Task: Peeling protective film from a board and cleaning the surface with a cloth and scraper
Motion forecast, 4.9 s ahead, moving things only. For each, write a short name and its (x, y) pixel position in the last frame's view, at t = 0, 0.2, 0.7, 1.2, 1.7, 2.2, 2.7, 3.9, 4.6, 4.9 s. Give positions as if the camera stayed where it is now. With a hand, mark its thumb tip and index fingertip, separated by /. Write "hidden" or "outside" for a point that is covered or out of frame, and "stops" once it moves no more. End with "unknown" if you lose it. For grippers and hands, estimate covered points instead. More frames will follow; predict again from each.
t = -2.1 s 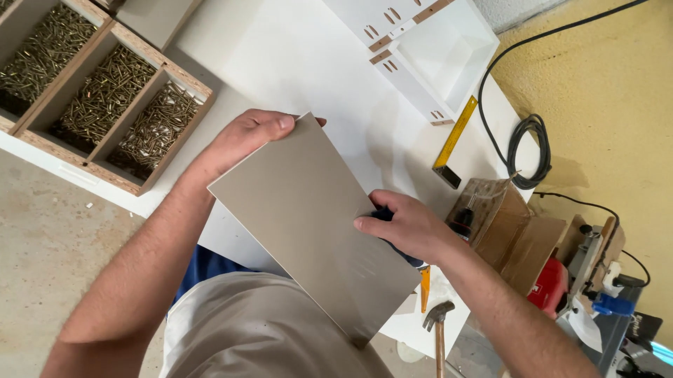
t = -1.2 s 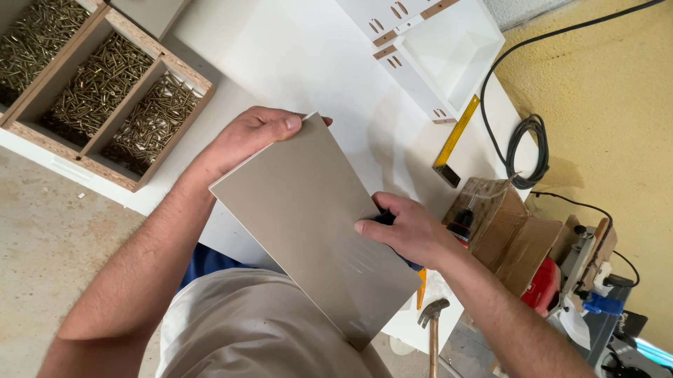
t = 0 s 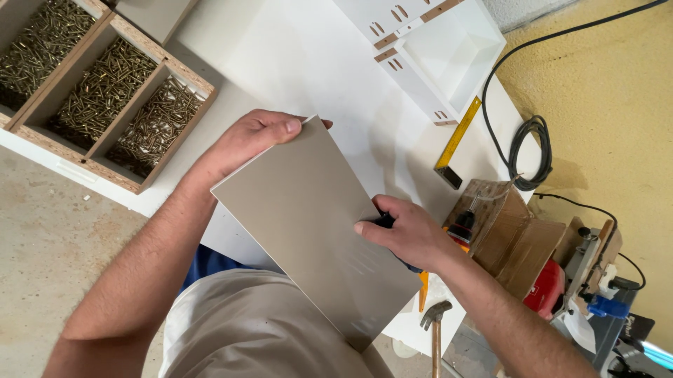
right hand: (359, 231)/(376, 234) (358, 229)/(374, 233) (356, 232)/(369, 235) (357, 233)/(372, 236) (359, 232)/(368, 232) (363, 226)/(367, 220) stops

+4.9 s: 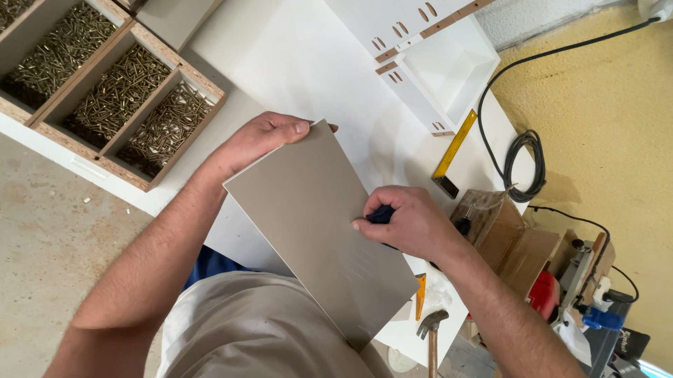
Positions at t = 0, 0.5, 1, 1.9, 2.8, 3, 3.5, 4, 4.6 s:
glossy beige board: (321, 230) (320, 230) (319, 231) (315, 230) (311, 228) stops
dark navy cloth: (381, 215) (385, 230) (368, 225) (350, 227) (368, 232) (364, 237) (366, 234) (371, 214) (370, 215)
left hand: (317, 126)/(332, 137) (309, 127)/(326, 135) (310, 126)/(327, 139) (308, 128)/(325, 136) (312, 180)/(331, 118) (267, 273)/(355, 180) (270, 267)/(357, 179) stops
right hand: (363, 230)/(367, 223) (369, 234)/(369, 221) (359, 221)/(352, 211) (358, 220)/(342, 213) (362, 220)/(363, 213) (358, 228)/(360, 222) (356, 232)/(362, 229) (363, 212)/(371, 209) (361, 217)/(372, 214)

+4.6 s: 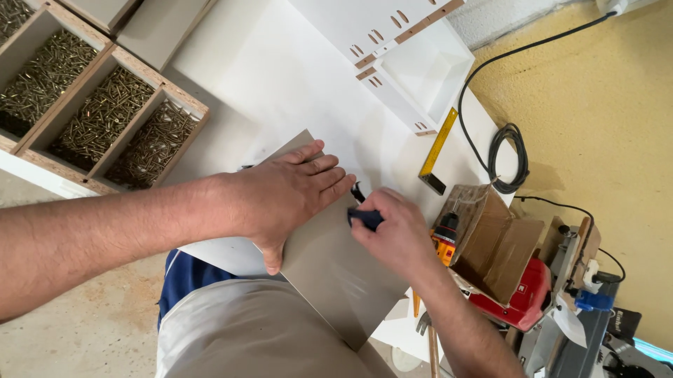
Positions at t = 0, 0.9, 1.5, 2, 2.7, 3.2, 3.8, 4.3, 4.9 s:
glossy beige board: (307, 237) (308, 240) (331, 242) (308, 254) (308, 255) (326, 259) (353, 264) stops
dark navy cloth: (366, 217) (376, 197) (348, 257) (321, 260) (358, 217) stops
yellow-orange scraper: (415, 302) (415, 302) (415, 302) (415, 302) (415, 302) (415, 302) (432, 312) outside (388, 305)
left hand: (273, 275)/(350, 182) (267, 278)/(350, 184) (240, 209)/(225, 168) (200, 209)/(201, 179) (213, 205)/(216, 172) unknown
right hand: (358, 221)/(368, 217) (387, 186)/(391, 182) (407, 250)/(411, 258) (414, 252)/(398, 255) (387, 231)/(374, 220) (410, 283)/(411, 278) (427, 323)/(435, 325) outside (389, 329)/(404, 287)

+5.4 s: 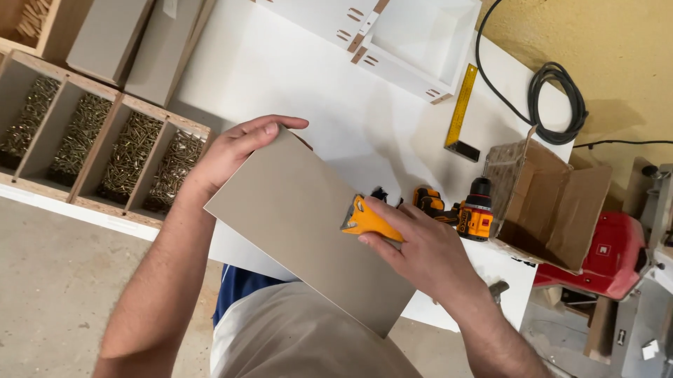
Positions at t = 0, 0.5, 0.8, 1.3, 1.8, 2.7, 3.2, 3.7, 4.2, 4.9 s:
yellow-orange scraper: (369, 220) (366, 214) (368, 217) (365, 214) (367, 214) (366, 213) (345, 237) (345, 233) (346, 232) (349, 225)
right hand: (367, 235)/(367, 198) (363, 227)/(366, 195) (364, 227)/(367, 195) (361, 230)/(365, 194) (360, 229)/(364, 193) (360, 230)/(366, 194) (343, 254)/(352, 218) (344, 251)/(353, 214) (346, 250)/(354, 215) (348, 243)/(358, 207)

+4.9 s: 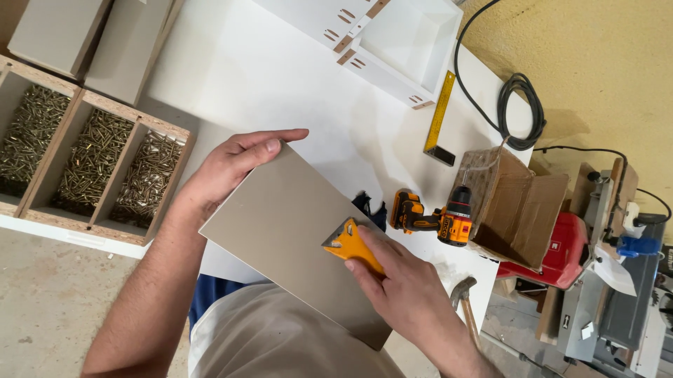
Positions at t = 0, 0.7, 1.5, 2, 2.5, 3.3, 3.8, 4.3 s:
glossy beige board: (312, 245) (323, 247) (323, 247) (323, 247) (328, 233) (335, 242) stops
dark navy cloth: (368, 209) (368, 209) (368, 209) (427, 242) (398, 225) (369, 207) (374, 213) (368, 216)
yellow-orange scraper: (353, 246) (428, 286) (406, 288) stops
left hand: (281, 142)/(306, 136) (257, 156)/(266, 132) outside (404, 357)/(395, 348) (317, 167)/(313, 144) (320, 165)/(312, 144) (320, 165)/(314, 142) (321, 165)/(315, 140)
right hand: (354, 264)/(362, 227) (429, 298)/(431, 289) (368, 250)/(375, 234) (443, 210)/(445, 208) (392, 231)/(388, 224) (358, 211)/(355, 207) (363, 217)/(359, 212) (357, 220)/(351, 217)

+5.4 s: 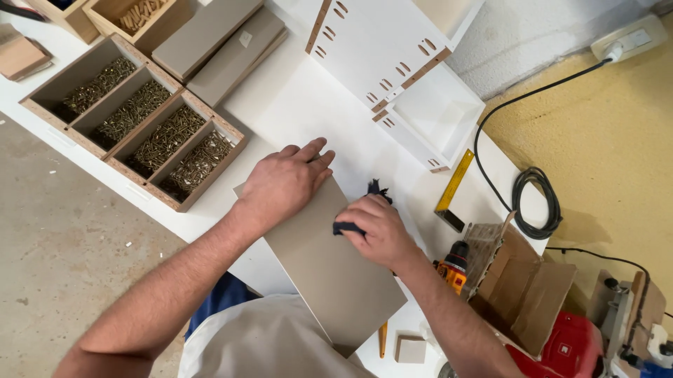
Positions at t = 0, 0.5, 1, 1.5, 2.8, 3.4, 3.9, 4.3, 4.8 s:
glossy beige board: (321, 250) (321, 252) (321, 252) (321, 252) (313, 240) (311, 244) (326, 264) (297, 266) (238, 350)
dark navy cloth: (354, 224) (425, 284) (376, 333) (355, 231) (300, 285) (398, 249) (386, 239) stops
left hand: (327, 171)/(328, 154) (335, 189)/(331, 159) (395, 347)/(390, 340) (233, 227)/(229, 206) (258, 206)/(257, 200) (260, 208)/(257, 189) (277, 269)/(303, 248) (230, 240)/(275, 223) (116, 345)/(231, 255)
right hand: (343, 221)/(339, 216) (458, 267)/(459, 257) outside/(421, 370) (377, 262)/(379, 252) (312, 316)/(303, 311) (411, 266)/(419, 259) (387, 231)/(342, 238) (374, 279)/(319, 252) outside/(282, 327)

